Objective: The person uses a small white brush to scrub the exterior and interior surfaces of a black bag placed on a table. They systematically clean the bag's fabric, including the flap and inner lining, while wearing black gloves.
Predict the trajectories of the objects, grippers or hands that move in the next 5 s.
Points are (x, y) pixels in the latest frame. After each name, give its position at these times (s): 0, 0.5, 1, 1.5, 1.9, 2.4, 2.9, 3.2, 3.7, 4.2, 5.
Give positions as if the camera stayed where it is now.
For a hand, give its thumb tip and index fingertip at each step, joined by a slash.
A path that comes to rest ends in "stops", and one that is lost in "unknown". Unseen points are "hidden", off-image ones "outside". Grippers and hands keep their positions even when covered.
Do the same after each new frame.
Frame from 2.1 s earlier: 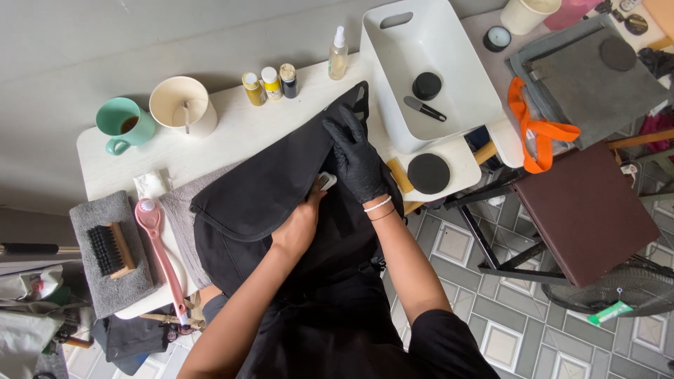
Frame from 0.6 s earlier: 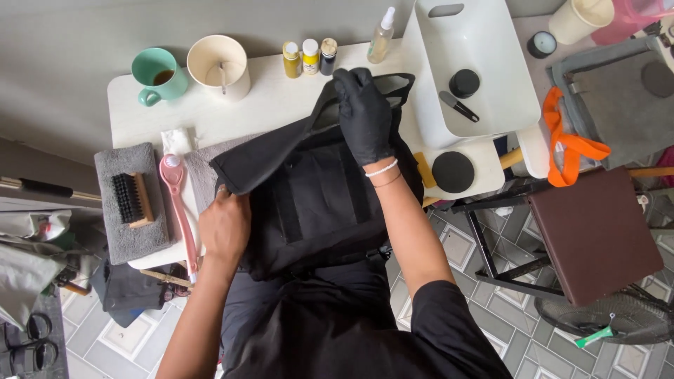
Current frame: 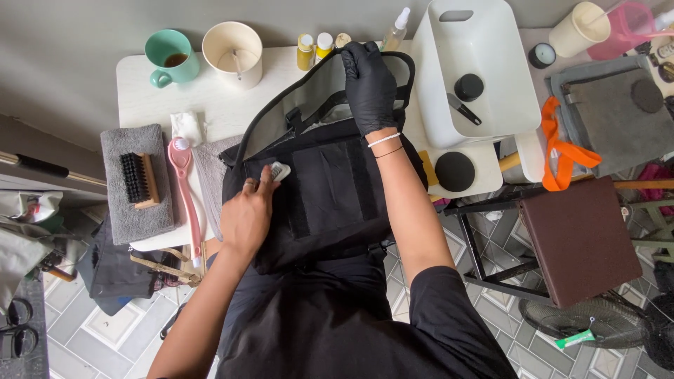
small white brush: (279, 171) (274, 176) (278, 169) (281, 178) (284, 185) (287, 194) (283, 200) (285, 203) (287, 209) (285, 220) (369, 186)
left hand: (277, 187)/(266, 167) (273, 192)/(262, 172) (276, 186)/(264, 167) (257, 190)/(256, 200) (261, 192)/(257, 203) (281, 207)/(272, 192) (281, 217)/(271, 195) (275, 196)/(269, 194) (283, 225)/(275, 205) (282, 240)/(274, 218) (364, 201)/(362, 182)
right hand: (346, 53)/(345, 46) (359, 35)/(359, 38) (367, 66)/(366, 65) (368, 146)/(370, 126) (367, 148)/(366, 125) (367, 145)/(367, 127) (366, 147)/(365, 127) (365, 147)/(363, 126) (365, 146)/(365, 127) (366, 145)/(367, 127) (374, 127)/(377, 107)

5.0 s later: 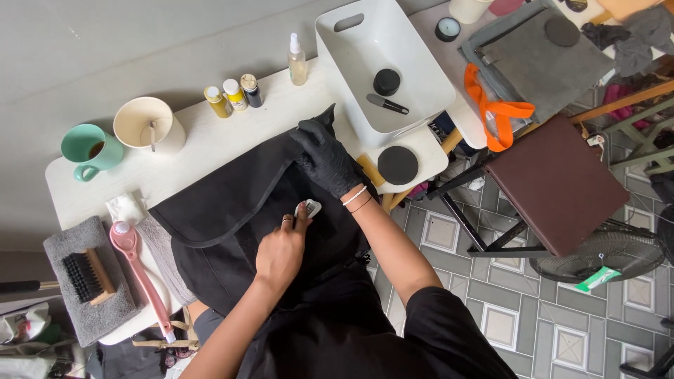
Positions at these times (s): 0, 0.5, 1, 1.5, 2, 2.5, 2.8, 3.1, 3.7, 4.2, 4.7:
small white brush: (310, 208) (315, 207) (313, 203) (304, 186) (291, 175) (310, 218) (295, 177) (309, 211) (296, 192) (296, 172) (300, 202)
left hand: (308, 224)/(301, 206) (314, 222)/(308, 205) (311, 218)/(305, 201) (304, 198)/(295, 184) (291, 184)/(282, 175) (307, 233)/(303, 216) (295, 189)/(286, 175) (308, 226)/(301, 210) (295, 206)/(286, 191) (294, 181)/(283, 170) (299, 215)/(290, 199)

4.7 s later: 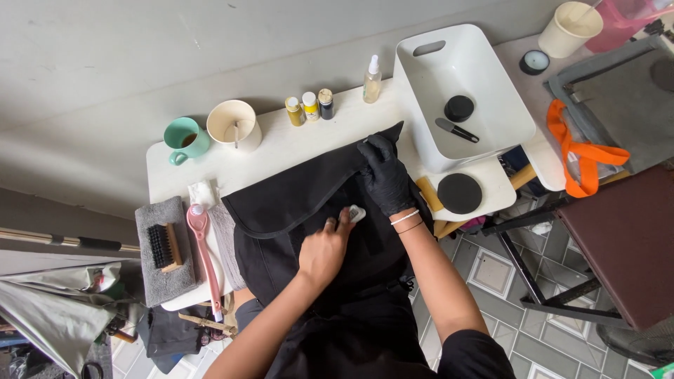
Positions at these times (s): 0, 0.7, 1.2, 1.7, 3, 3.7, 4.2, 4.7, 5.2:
black flap bag: (319, 214) (324, 219) (320, 220) (324, 217) (317, 221) (324, 225) (321, 228) (321, 229) (325, 215)
small white brush: (355, 214) (365, 236) (365, 217) (356, 186) (358, 216) (359, 215) (359, 211) (354, 186) (370, 217)
left hand: (352, 226)/(345, 209) (359, 250)/(356, 233) (360, 230)/(355, 215) (354, 193)/(346, 182) (354, 230)/(348, 213) (355, 225)/(349, 212) (348, 227)/(350, 210) (339, 200)/(341, 190) (365, 230)/(361, 212)

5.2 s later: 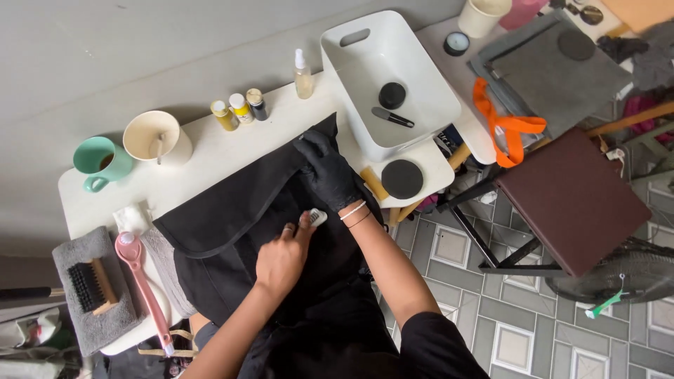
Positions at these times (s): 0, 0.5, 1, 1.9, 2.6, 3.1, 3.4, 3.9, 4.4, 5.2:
black flap bag: (269, 223) (266, 225) (267, 234) (266, 231) (268, 231) (268, 238) stops
small white brush: (316, 218) (310, 217) (300, 191) (305, 198) (304, 189) (306, 218) (302, 188) (306, 234) (302, 191) (299, 192)
left hand: (312, 231)/(306, 214) (307, 233)/(299, 214) (294, 209)/(293, 192) (301, 215)/(296, 199) (301, 205)/(296, 189) (305, 232)/(295, 213) (296, 207)/(296, 190) (302, 250)/(296, 234) (295, 212)/(295, 192) (292, 210)/(293, 193)

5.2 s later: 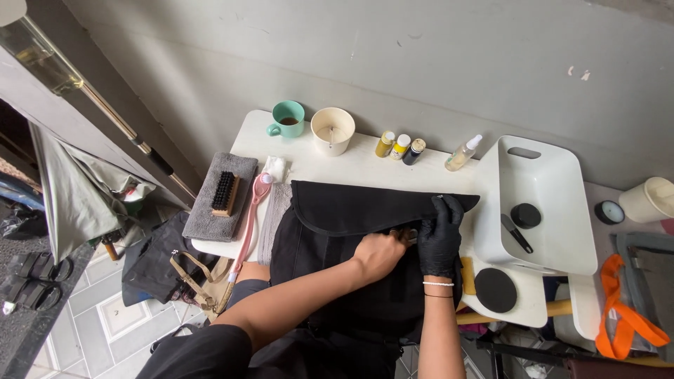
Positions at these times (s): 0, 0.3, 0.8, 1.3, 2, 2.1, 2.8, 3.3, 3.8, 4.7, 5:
black flap bag: (364, 253) (363, 252) (366, 253) (363, 256) (361, 257) (360, 258) (362, 257) (365, 254) (365, 246) (375, 244) (377, 245)
small white brush: (409, 236) (402, 254) (408, 247) (400, 270) (404, 266) (401, 277) (404, 242) (315, 255) (352, 251) (415, 245) (411, 268)
left hand: (393, 245)/(402, 234) (390, 264)/(395, 249) (397, 257)/(399, 242) (381, 283)/(393, 261) (385, 277)/(402, 259) (380, 288)/(398, 268) (389, 253)/(398, 237) (298, 270)/(307, 252) (316, 234)/(314, 238) (407, 254)/(407, 238) (401, 277)/(403, 260)

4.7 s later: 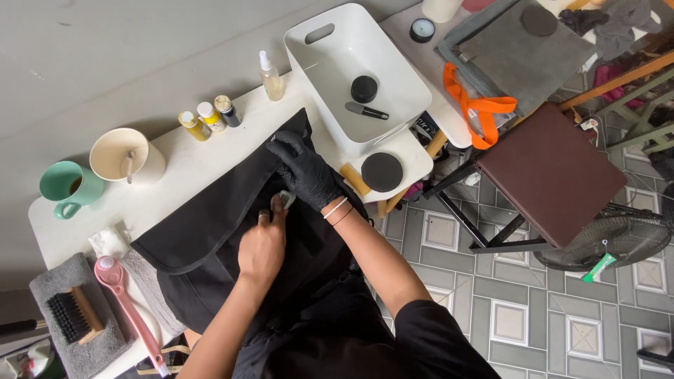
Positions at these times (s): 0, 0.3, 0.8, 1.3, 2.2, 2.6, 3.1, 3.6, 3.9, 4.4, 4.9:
black flap bag: (251, 230) (253, 229) (253, 229) (257, 237) (249, 244) (251, 244) (255, 244) (254, 244) (254, 246) (254, 250) (255, 245)
small white brush: (285, 199) (298, 220) (300, 225) (285, 191) (313, 237) (315, 236) (292, 210) (267, 244) (210, 274) (204, 263) (219, 271)
left hand: (284, 213)/(275, 199) (295, 235)/(287, 219) (298, 241)/(292, 224) (281, 209)/(280, 192) (302, 253)/(306, 229) (313, 248)/(306, 227) (289, 223)/(284, 206) (262, 258)/(258, 242) (210, 294)/(201, 279) (208, 275)/(204, 264) (218, 287)/(209, 274)

